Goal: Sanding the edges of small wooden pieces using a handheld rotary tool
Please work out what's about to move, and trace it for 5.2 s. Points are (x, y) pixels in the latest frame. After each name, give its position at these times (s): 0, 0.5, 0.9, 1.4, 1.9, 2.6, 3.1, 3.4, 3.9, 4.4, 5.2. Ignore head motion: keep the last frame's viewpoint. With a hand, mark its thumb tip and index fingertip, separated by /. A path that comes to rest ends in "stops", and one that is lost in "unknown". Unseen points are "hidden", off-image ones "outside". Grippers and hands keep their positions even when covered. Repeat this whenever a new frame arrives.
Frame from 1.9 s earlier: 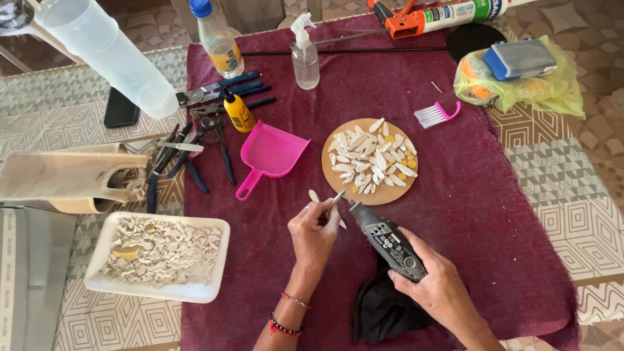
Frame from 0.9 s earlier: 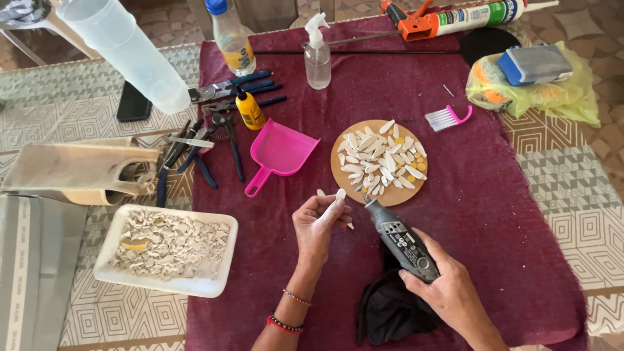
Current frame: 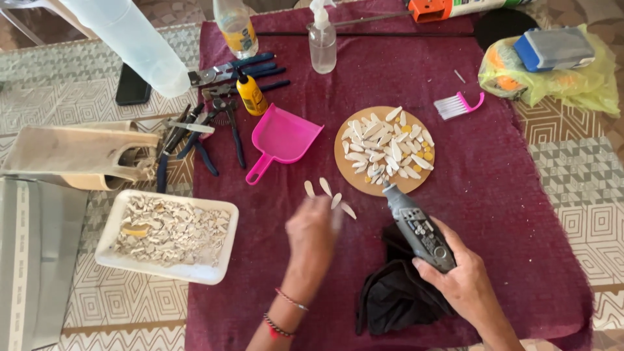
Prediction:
gray and black rotary tool: (420, 229) (423, 228) (420, 229) (418, 231) (405, 234) (400, 237) stops
small pale petal-shaped wooden piece: (348, 210) (339, 183) (342, 185) (341, 191) (346, 194) stops
left hand: (341, 205)/(329, 210) (342, 192)/(346, 194) (344, 195)/(346, 193) (349, 200)/(340, 197) (350, 199)/(347, 198) (346, 197)/(344, 194) stops
right hand: (418, 263)/(431, 219) (419, 262)/(433, 218) (419, 263)/(430, 219) (418, 265)/(428, 220) (406, 269)/(416, 221) stops

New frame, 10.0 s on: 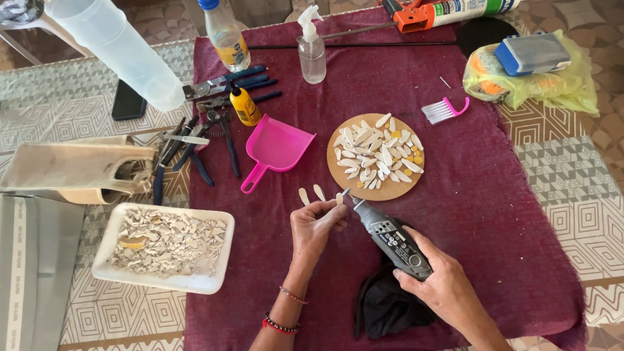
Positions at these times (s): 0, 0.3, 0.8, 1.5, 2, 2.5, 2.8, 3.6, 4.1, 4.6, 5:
right hand: (397, 273)/(401, 227) (397, 273)/(402, 227) (397, 275)/(401, 228) (406, 271)/(414, 225) (398, 278)/(405, 229) (392, 281)/(397, 232) (392, 282)/(399, 231) (393, 281)/(400, 232) (391, 284)/(396, 235) (393, 281)/(401, 233) (400, 277)/(409, 229)

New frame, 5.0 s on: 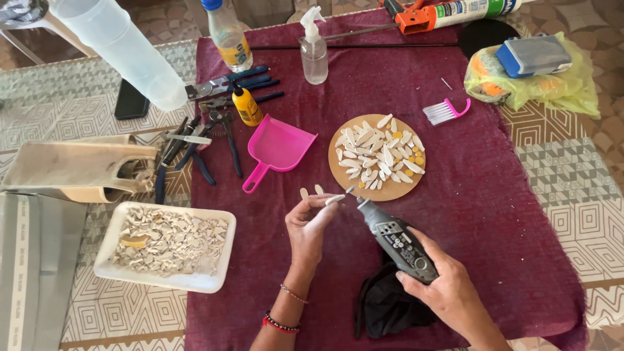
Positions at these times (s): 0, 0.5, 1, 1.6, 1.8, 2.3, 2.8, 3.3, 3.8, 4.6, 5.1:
gray and black rotary tool: (399, 243) (402, 247) (402, 253) (398, 255) (400, 253) (400, 252) (397, 253) (398, 254) (404, 253) (399, 255) (403, 261)
small pale petal-shaped wooden piece: (334, 199) (332, 202) (332, 206) (332, 208) (334, 208) (335, 210) (337, 212) (336, 213) (336, 213) (334, 212) (330, 203)
left hand: (337, 205)/(337, 201) (323, 200)/(324, 210) (322, 201)/(325, 206) (326, 202)/(327, 210) (326, 202)/(327, 211) (327, 204)/(328, 212) (329, 205)/(332, 214) (330, 206)/(332, 216) (330, 207)/(330, 217) (328, 204)/(328, 214) (322, 199)/(323, 209)
right hand: (400, 276)/(409, 229) (406, 280)/(410, 235) (407, 289)/(407, 241) (405, 290)/(407, 241) (406, 289)/(408, 240) (405, 287)/(407, 239) (404, 288)/(405, 239) (405, 289)/(405, 240) (410, 288)/(412, 240) (406, 292)/(408, 242) (411, 297)/(410, 247)

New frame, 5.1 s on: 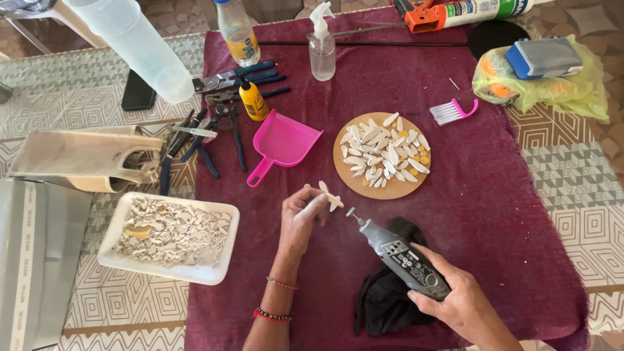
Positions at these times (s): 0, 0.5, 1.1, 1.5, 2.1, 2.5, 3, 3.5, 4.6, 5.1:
gray and black rotary tool: (406, 260) (432, 239) (445, 234) (451, 230) (454, 229) (432, 228) (414, 229) (405, 232) stops
small pale petal-shaped wooden piece: (334, 200) (319, 181) stops
long pale wooden piece: hidden hidden hidden hidden hidden (363, 168) (359, 181) stops
left hand: (326, 195)/(327, 205) (315, 186)/(322, 190) (359, 168)/(367, 164) (398, 175)/(403, 140) (383, 145)/(394, 144) (362, 178)/(364, 167) (353, 190)/(351, 187) (353, 189)/(347, 192) stops
right hand: (413, 296)/(413, 247) (431, 274)/(437, 234) (441, 266)/(449, 229) (446, 263)/(456, 227) (448, 262)/(461, 227) (428, 260)/(445, 217) (412, 259)/(428, 216) (405, 261)/(420, 217) stops

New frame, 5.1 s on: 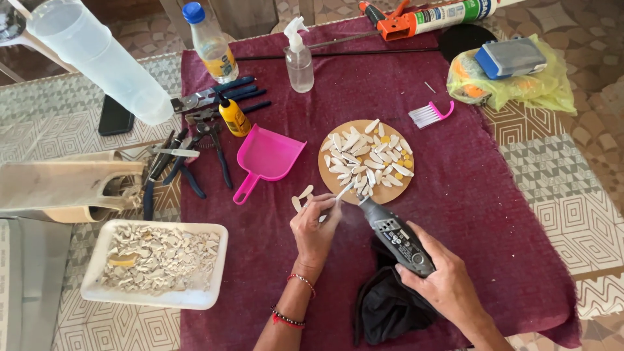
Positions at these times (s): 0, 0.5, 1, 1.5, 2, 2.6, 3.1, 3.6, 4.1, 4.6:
right hand: (399, 268)/(410, 223) (399, 271)/(408, 226) (405, 267)/(416, 221) (403, 268)/(412, 224) (404, 273)/(415, 224) (406, 278)/(409, 226) stops

